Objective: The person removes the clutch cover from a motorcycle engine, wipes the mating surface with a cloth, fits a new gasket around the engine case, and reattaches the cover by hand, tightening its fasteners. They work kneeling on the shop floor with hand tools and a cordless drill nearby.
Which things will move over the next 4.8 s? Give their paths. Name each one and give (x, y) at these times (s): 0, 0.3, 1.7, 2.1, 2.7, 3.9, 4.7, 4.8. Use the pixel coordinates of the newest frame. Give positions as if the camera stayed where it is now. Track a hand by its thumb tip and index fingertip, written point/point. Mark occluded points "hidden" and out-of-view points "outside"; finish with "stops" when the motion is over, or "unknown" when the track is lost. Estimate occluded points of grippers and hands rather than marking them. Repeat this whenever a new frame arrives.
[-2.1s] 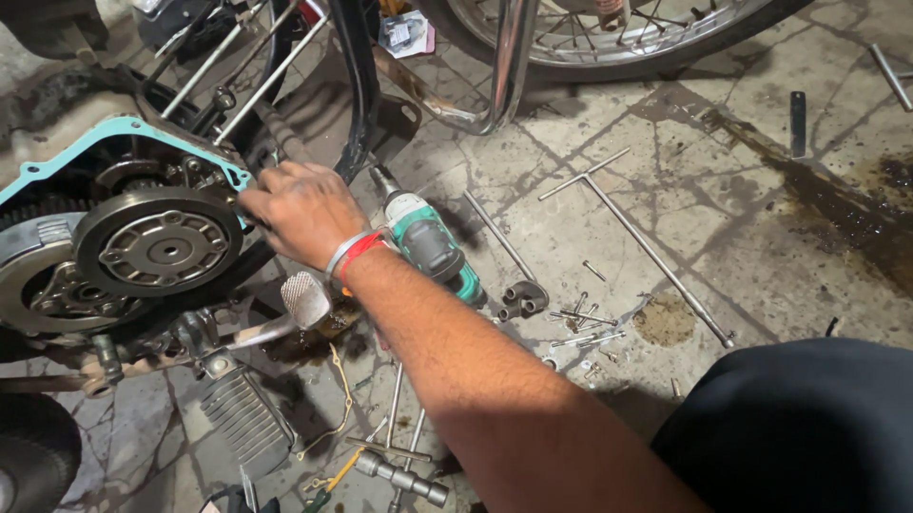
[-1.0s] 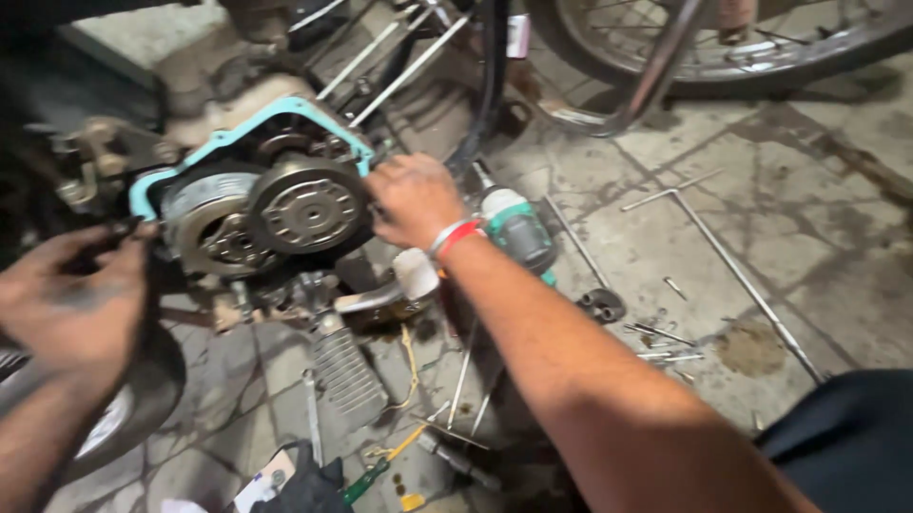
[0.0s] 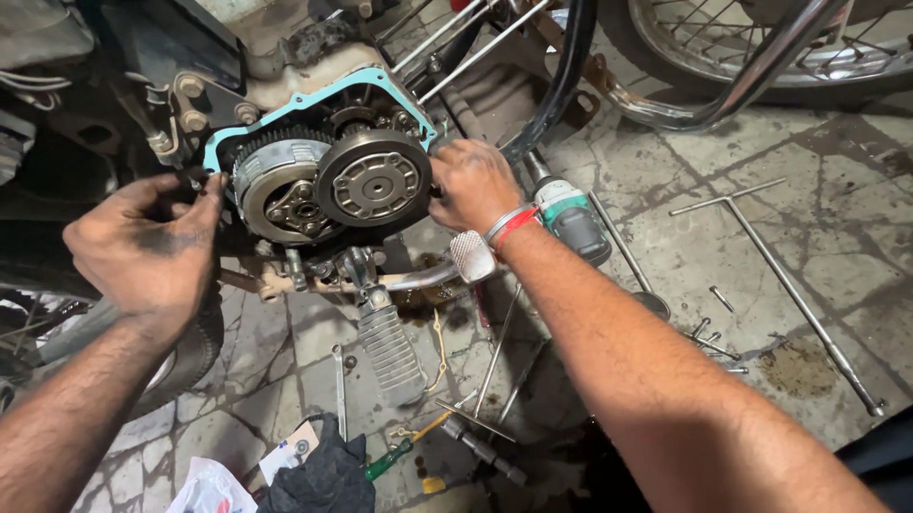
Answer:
dark cloth rag: (322, 473) (322, 473) (322, 473) (322, 473) (322, 473) (322, 473) (322, 473) outside
right hand: (434, 200)/(425, 168) (436, 205)/(434, 174) outside outside outside outside outside outside

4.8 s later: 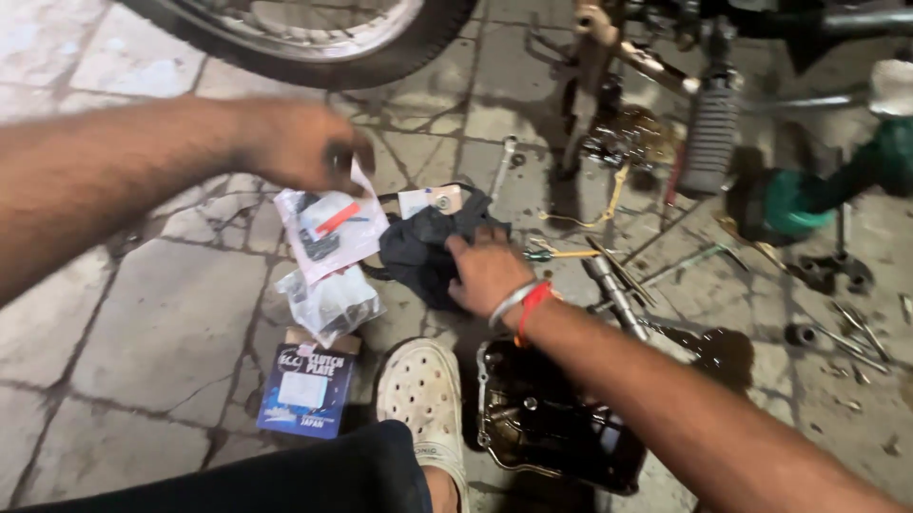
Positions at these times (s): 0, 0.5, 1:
dark cloth rag: (435, 248) (435, 235) (351, 287)
left hand: (357, 203)/(366, 174) (321, 340)/(321, 290) (325, 238)/(344, 283)
right hand: (453, 288)/(456, 254) (454, 242)/(459, 214) (344, 326)/(343, 316)

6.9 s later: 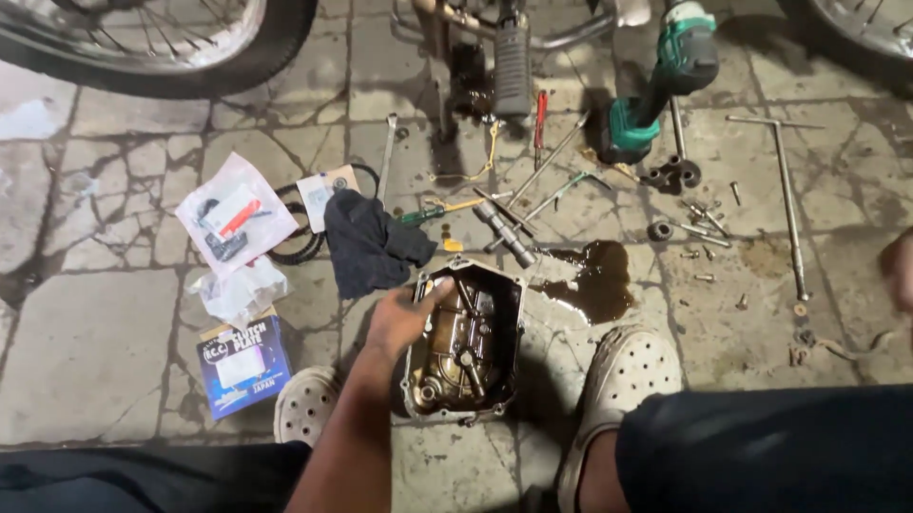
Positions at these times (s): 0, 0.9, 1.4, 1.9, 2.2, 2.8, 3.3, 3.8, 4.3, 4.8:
metal clutch cover: (465, 342) (460, 275) (465, 272) (463, 272) (458, 271) (450, 268) (446, 266) (445, 274) (435, 270) (432, 276)
red-handled pliers: hidden (559, 396) (546, 376) (533, 372) (528, 367) (520, 354) (530, 351) (521, 356) (514, 351) (509, 353)
small metal dowel pin: hidden hidden (504, 318) (504, 318) (498, 313) (494, 300) (485, 309) (480, 316) (473, 309) (470, 311)
left hand: (450, 289)/(417, 296) (428, 233)/(402, 251) (431, 230)/(408, 248) (429, 229)/(404, 248) (422, 225)/(411, 249) (406, 224)/(406, 255) (400, 225)/(396, 257) (401, 227)/(393, 262) (389, 227)/(382, 262) (390, 229)/(381, 263)
right hand: (898, 283)/(883, 272) (578, 436)/(547, 414) (572, 423)/(528, 394) (548, 402)/(518, 412) (543, 385)/(526, 415) (512, 379)/(524, 409) (532, 400)/(543, 405) (528, 401)/(533, 410) (523, 394)/(534, 404) (522, 397)/(529, 404)

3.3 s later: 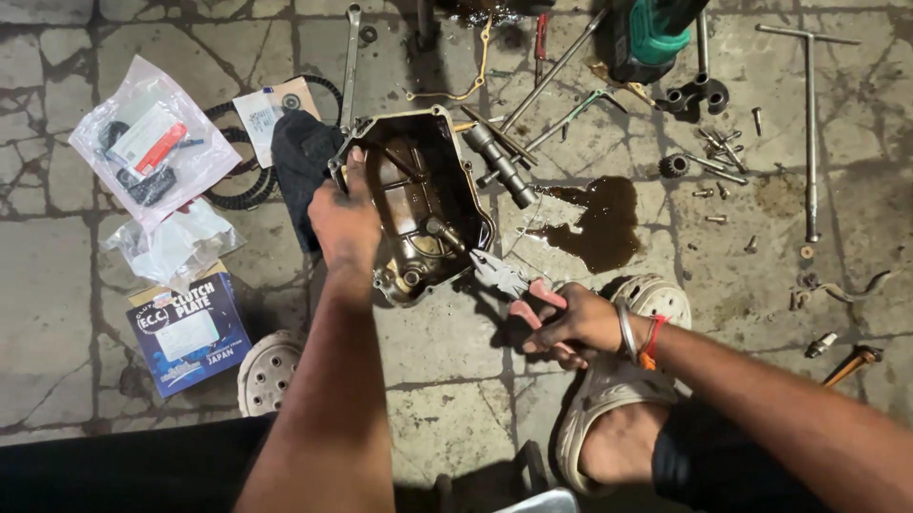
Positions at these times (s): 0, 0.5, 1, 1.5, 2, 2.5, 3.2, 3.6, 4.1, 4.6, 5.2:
metal clutch cover: (417, 202) (416, 213) (404, 209) (399, 217) (401, 198) (397, 228) stops
red-handled pliers: (522, 296) (512, 303) (506, 299) (501, 302) (505, 227) (608, 163) (685, 137) (569, 260) hidden hidden hidden
small metal dowel pin: (474, 254) (468, 263) (461, 256) (458, 259) (479, 138) (609, 22) outside outside outside outside outside
left hand: (356, 153)/(352, 194) (357, 156)/(350, 201) (341, 156)/(335, 201) (342, 159)/(334, 203) (339, 153)/(338, 197) (425, 5)/(408, 16) outside outside outside outside outside
right hand: (528, 350)/(540, 354) (523, 352)/(529, 360) (519, 346)/(532, 356) (520, 350)/(527, 356) (492, 295)/(511, 296) (624, 280)/(616, 288) (713, 281)/(665, 295) (567, 330)/(535, 320) (523, 329)/(518, 318) outside outside

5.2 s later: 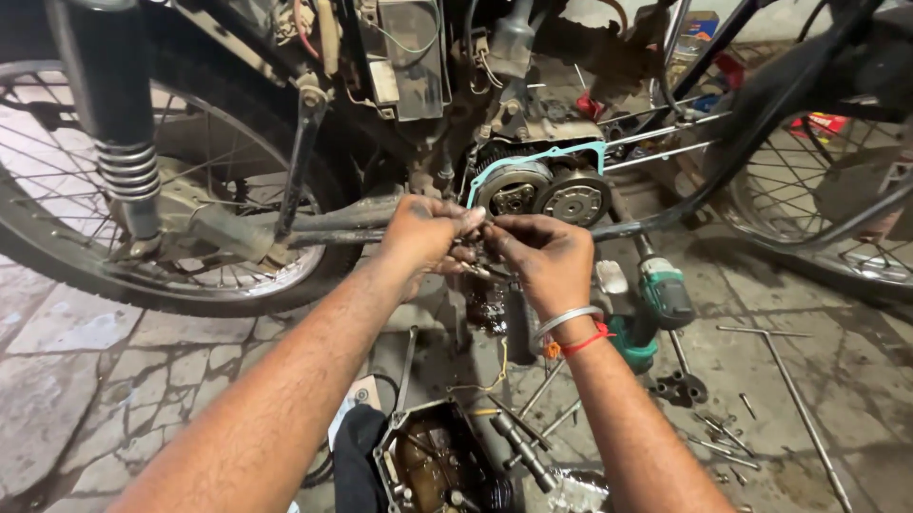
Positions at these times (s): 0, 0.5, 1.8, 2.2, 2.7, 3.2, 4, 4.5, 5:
small metal dowel pin: (484, 219) (467, 191) hidden hidden hidden hidden hidden hidden hidden
left hand: (481, 214)/(475, 224) (458, 193)/(454, 186) (453, 186)/(451, 177) (449, 183)/(450, 176) (446, 180)/(449, 177) (444, 179)/(452, 178) (442, 177)/(455, 176) (441, 179)/(456, 184) (443, 172)/(452, 185)
right hand: (494, 232)/(496, 220) (477, 198)/(484, 186) (465, 183)/(473, 170) (466, 188)/(471, 169) (466, 190)/(471, 171) (469, 192)/(474, 170) (465, 185)/(473, 173) stops

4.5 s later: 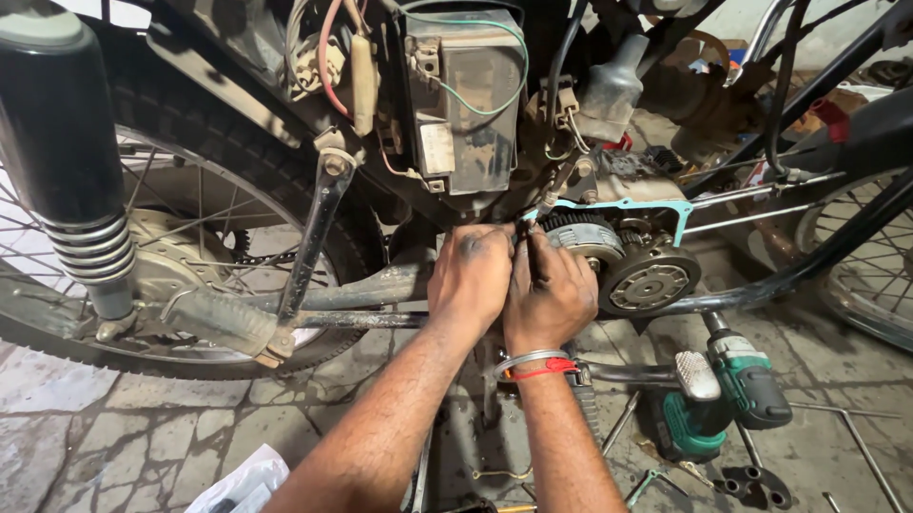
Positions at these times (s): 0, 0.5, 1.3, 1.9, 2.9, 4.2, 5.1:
light blue gasket: (608, 205) (605, 207) (599, 207) (604, 207) (602, 207) (610, 201) (589, 186)
left hand: (497, 237)/(507, 236) (501, 229)/(504, 239) (504, 234)/(497, 236) (502, 230)/(492, 236) (498, 232)/(486, 241) (506, 228)/(486, 246) (483, 228)/(448, 238)
right hand: (525, 241)/(534, 229) (521, 240)/(532, 229) (518, 236)/(526, 229) (516, 234)/(532, 226) (515, 237)/(524, 227) (487, 272)/(503, 239) (704, 277)/(737, 267)

